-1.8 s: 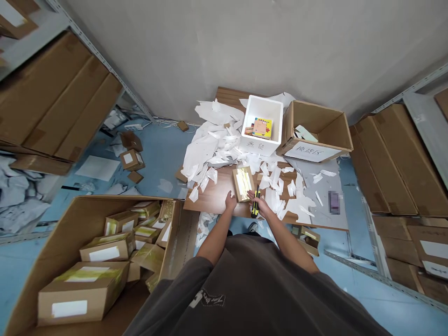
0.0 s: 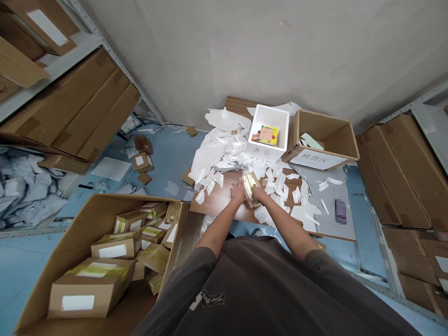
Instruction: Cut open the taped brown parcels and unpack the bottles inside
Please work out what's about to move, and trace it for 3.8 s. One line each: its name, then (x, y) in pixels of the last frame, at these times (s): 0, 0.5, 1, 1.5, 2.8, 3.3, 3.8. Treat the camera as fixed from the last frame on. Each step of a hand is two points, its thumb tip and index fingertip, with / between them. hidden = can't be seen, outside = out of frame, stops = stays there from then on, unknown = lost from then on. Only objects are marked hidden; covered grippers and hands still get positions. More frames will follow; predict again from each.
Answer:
small taped brown parcel: (251, 189) (254, 190) (253, 189) (245, 198) stops
yellow and black cutter: (255, 193) (268, 210) (267, 200) (270, 205) (267, 207) (268, 214) (269, 217)
left hand: (251, 201)/(246, 181) (251, 201)/(246, 180) (250, 205)/(257, 197) (248, 209)/(252, 196) (247, 210)/(251, 198) (249, 210)/(254, 199) (252, 202)/(252, 187)
right hand: (250, 199)/(252, 190) (263, 211)/(263, 205) (261, 199)/(267, 195) (266, 198)/(265, 198) (266, 205)/(264, 207) (268, 211)/(267, 216) (272, 215)/(268, 215)

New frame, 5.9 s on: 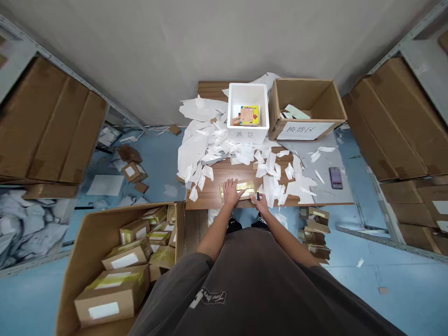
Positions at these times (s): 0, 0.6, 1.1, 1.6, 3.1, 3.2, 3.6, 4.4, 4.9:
yellow and black cutter: (258, 196) (258, 187) (259, 186) (264, 197) (277, 207) (276, 207) (261, 198) (260, 199) (274, 198)
left hand: (242, 190)/(237, 180) (235, 203)/(243, 193) (244, 196)/(248, 190) (246, 200)/(246, 186) (247, 196)/(245, 184) (246, 194)/(245, 183) (245, 191)/(242, 178) (244, 189)/(241, 182) (243, 188)/(240, 181)
right hand: (249, 196)/(255, 194) (251, 184)/(257, 181) (251, 186)/(257, 182) (259, 196)/(263, 196) (262, 201)/(267, 205) unknown

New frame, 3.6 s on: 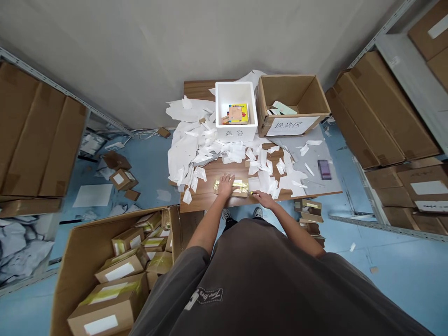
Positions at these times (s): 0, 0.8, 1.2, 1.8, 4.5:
small taped brown parcel: (232, 188) (232, 190) (231, 188) (222, 188) (218, 184)
yellow and black cutter: (255, 194) (255, 195) (267, 193) (279, 193) (281, 186)
left hand: (239, 189)/(235, 176) (238, 187)/(235, 180) (236, 186)/(233, 180) (228, 181)/(220, 178) (215, 194)/(219, 188)
right hand: (254, 194)/(253, 195) (252, 194)/(254, 192) (265, 195)/(267, 193) (281, 184)/(278, 188) unknown

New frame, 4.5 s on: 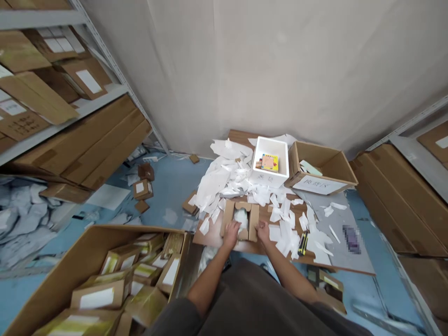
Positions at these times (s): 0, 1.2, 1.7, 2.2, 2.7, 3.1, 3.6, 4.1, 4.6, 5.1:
small taped brown parcel: (241, 221) (241, 220) (241, 220) (236, 219) (234, 214) stops
clear bubble wrap: (241, 220) (240, 221) (238, 218) (236, 216) (260, 222) (276, 229) (257, 223) stops
small green product box: hidden (242, 221) (241, 217) (240, 214) (271, 224) (274, 227) (273, 231) (272, 228) (273, 219) (275, 218)
left hand: (237, 231)/(242, 225) (245, 239)/(239, 239) (247, 241)/(242, 241) (239, 235)/(233, 233) (240, 231)/(239, 224) (274, 239)/(269, 228) (254, 229)/(246, 227) (279, 245)/(275, 232) (272, 229)/(266, 217) (279, 221)/(276, 210)

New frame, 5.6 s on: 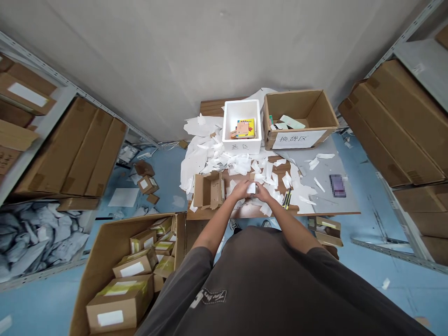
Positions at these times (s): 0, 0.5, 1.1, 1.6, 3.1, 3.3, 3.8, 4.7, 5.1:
small green product box: (251, 189) (253, 189) (253, 189) (253, 189) (252, 198) stops
light blue bottle: hidden hidden hidden (252, 188) (255, 171) (254, 165) (251, 162) (254, 153) (252, 156)
left hand: (251, 196)/(255, 182) (251, 183)/(255, 179) (250, 196)/(254, 182) (254, 197)/(253, 182) (259, 185)/(246, 156) (257, 186)/(244, 154) (257, 174)/(237, 142) (261, 169)/(239, 134) (258, 172)/(234, 132)
right hand: (250, 195)/(251, 182) (251, 195)/(253, 183) (251, 192)/(254, 181) (259, 189)/(258, 182) (255, 171)/(256, 151) (252, 180)/(258, 149) (249, 187)/(257, 150) (250, 180)/(261, 143) (249, 181)/(260, 143)

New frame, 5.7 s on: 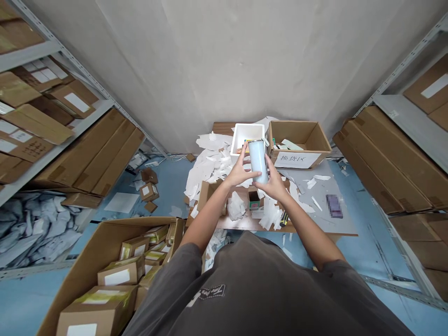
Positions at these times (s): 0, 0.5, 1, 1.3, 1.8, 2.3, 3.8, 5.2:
small green product box: (255, 201) (255, 201) (255, 201) (255, 201) (256, 199) (256, 200) (249, 202) (251, 188)
light blue bottle: (258, 161) (257, 165) (256, 176) (255, 183) (254, 189) (254, 193) hidden hidden
left hand: (261, 174)/(244, 142) (262, 175)/(247, 144) (256, 167)/(256, 150) (257, 177)/(254, 161) (256, 184)/(253, 172) (255, 194)/(255, 183) (248, 207)/(251, 202) (252, 205)/(247, 193)
right hand: (252, 185)/(264, 154) (253, 186)/(264, 156) (253, 194)/(259, 169) (263, 198)/(263, 187) (261, 197)/(262, 199) (261, 198)/(263, 202) (257, 207)/(259, 201) (252, 204)/(256, 194)

